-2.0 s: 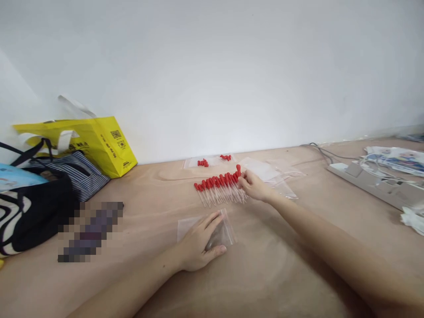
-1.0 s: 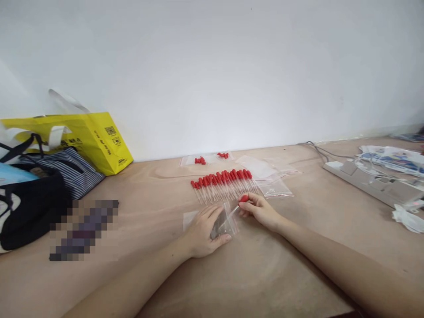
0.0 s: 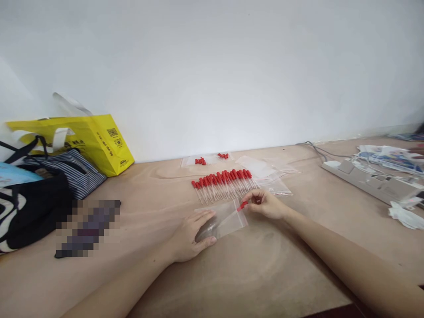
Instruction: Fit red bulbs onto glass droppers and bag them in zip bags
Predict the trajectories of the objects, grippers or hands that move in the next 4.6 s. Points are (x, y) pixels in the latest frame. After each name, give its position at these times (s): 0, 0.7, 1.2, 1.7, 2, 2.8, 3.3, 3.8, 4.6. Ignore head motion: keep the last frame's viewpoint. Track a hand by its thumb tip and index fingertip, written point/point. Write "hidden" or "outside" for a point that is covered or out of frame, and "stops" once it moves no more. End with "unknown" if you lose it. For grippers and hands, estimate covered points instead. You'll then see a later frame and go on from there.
glass dropper with red bulb: (233, 213) (217, 224) (217, 225) (217, 225) (217, 225) (219, 224) (217, 222) stops
glass dropper with red bulb: hidden hidden hidden (227, 181) (233, 176) (234, 219) (220, 225) (218, 223) (217, 223)
glass dropper with red bulb: hidden hidden hidden hidden hidden hidden hidden (239, 179) (255, 187)
right hand: (245, 208)/(244, 206) (232, 224)/(231, 205) (223, 173)/(224, 171) (221, 174)/(222, 173) (235, 164)/(235, 164) (246, 208)/(250, 206) (234, 221)/(236, 219) (236, 173)/(236, 173) (260, 168)/(260, 172)

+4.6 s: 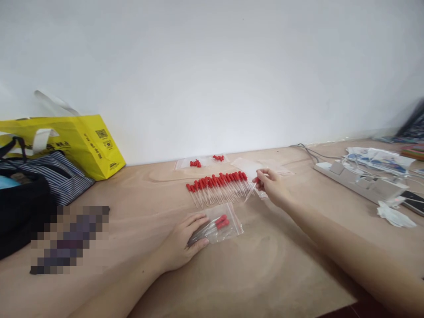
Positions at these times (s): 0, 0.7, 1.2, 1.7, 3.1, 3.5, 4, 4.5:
glass dropper with red bulb: (252, 190) (231, 220) (216, 231) (215, 230) (216, 230) (214, 230) (212, 229) (210, 227)
glass dropper with red bulb: hidden hidden hidden (233, 188) (230, 224) (219, 232) (215, 231) (213, 230)
right hand: (256, 171)/(256, 174) (243, 208)/(244, 208) (229, 222)/(231, 218) (228, 188)/(230, 190) (241, 211)/(243, 212) (233, 229)/(232, 223) (226, 227)/(234, 222) (227, 180)/(228, 180)

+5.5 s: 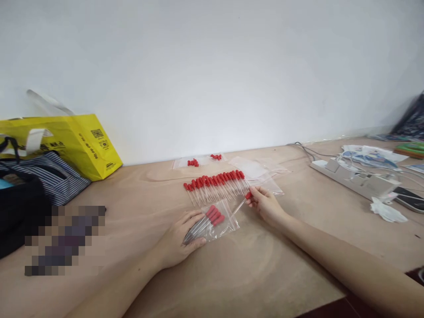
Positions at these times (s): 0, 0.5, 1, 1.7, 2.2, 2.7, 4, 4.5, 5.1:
clear zip bag: (211, 223) (210, 224) (210, 225) (188, 233) (176, 223) (174, 211) (173, 205) (174, 205) (169, 197)
glass dropper with red bulb: (203, 218) (203, 220) (204, 218) (191, 220) hidden hidden hidden hidden hidden
glass dropper with red bulb: (205, 222) (206, 223) (206, 222) (187, 224) hidden hidden hidden hidden hidden
glass dropper with red bulb: (207, 225) (208, 227) (208, 225) (183, 228) hidden hidden hidden hidden hidden
glass dropper with red bulb: (210, 228) (209, 229) (210, 228) (179, 232) hidden hidden hidden hidden hidden
glass dropper with red bulb: (240, 205) (224, 224) (213, 232) (175, 235) hidden hidden hidden hidden hidden
left hand: (203, 238)/(207, 216) (205, 239)/(209, 217) (204, 239)/(209, 217) (162, 220)/(168, 208) (174, 242)/(178, 214) (166, 235)/(173, 230) (178, 217)/(179, 217) (140, 229)/(144, 229) (174, 208)/(176, 196)
right hand: (249, 187)/(249, 194) (233, 221)/(233, 210) (229, 227)/(229, 213) (210, 229)/(199, 222) (203, 235)/(194, 226) (196, 216)/(198, 218) (187, 214)/(192, 216) (190, 212)/(193, 214) (244, 185)/(243, 185)

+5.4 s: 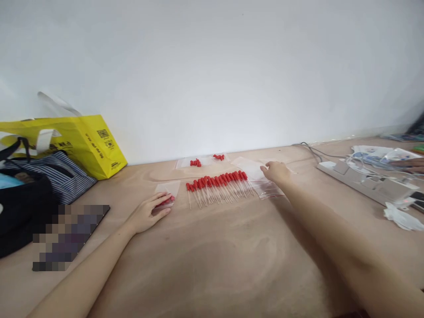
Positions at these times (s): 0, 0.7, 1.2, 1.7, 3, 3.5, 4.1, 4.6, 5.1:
clear zip bag: (255, 170) (231, 161) (222, 239) (216, 239) (195, 234) (198, 231) (196, 231) (196, 231) (208, 226)
glass dropper with red bulb: hidden hidden hidden hidden hidden hidden (213, 187) (226, 185) (219, 221)
left hand: (169, 210)/(171, 196) (168, 203)/(164, 185) (199, 246)/(219, 235) (217, 262)/(226, 231) (207, 242)/(203, 216) (206, 247)/(203, 211) (205, 246)/(205, 215) (206, 246)/(205, 214) (217, 238)/(215, 209)
right hand: (261, 168)/(265, 167) (243, 168)/(239, 169) (230, 203)/(218, 201) (233, 203)/(227, 202) (230, 273)/(209, 245) (231, 262)/(217, 247) (204, 179)/(206, 177) (228, 169)/(231, 172) (230, 209)/(233, 208)

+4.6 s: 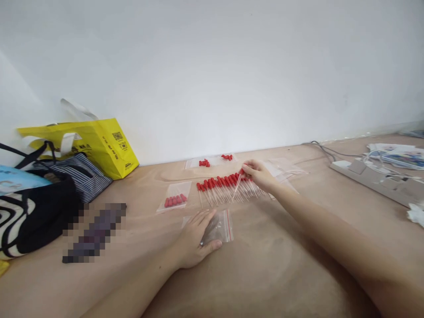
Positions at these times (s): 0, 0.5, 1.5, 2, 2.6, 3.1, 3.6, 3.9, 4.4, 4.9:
clear zip bag: (211, 228) (221, 223) (222, 226) (222, 226) (222, 225) (223, 224) stops
glass dropper with red bulb: (238, 184) (232, 219) (225, 227) (220, 229) (219, 229) (221, 228) (221, 225) stops
glass dropper with red bulb: hidden hidden hidden hidden (225, 180) (256, 199) (237, 218) (232, 222) (222, 227) (220, 227)
left hand: (220, 242)/(218, 212) (231, 235)/(227, 207) (220, 245)/(223, 212) (217, 244)/(220, 214) (211, 244)/(217, 222) (213, 242)/(218, 218) (213, 240)/(216, 216) (213, 241)/(217, 215) (214, 237)/(220, 219) (210, 236)/(218, 222)
right hand: (240, 168)/(242, 170) (243, 207)/(246, 206) (237, 224)/(240, 222) (237, 197)/(236, 200) (218, 171)/(221, 173) (266, 174)/(266, 184) (248, 205)/(250, 206) (243, 223)/(240, 214) (235, 223)/(238, 223) (214, 179)/(214, 178)

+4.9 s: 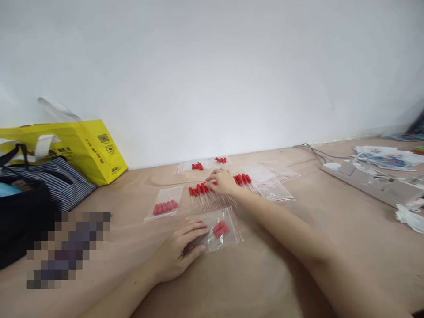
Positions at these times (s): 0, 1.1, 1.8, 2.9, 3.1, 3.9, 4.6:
glass dropper with red bulb: (211, 193) (252, 205) (220, 236) (214, 235) stops
glass dropper with red bulb: hidden hidden hidden (202, 195) (202, 194) (244, 216) (224, 236)
right hand: (207, 184)/(207, 183) (263, 186)/(260, 188) (234, 232)/(232, 230) (196, 187)/(199, 185) (195, 187)/(198, 187) (253, 196)/(256, 205) (239, 232)/(235, 225)

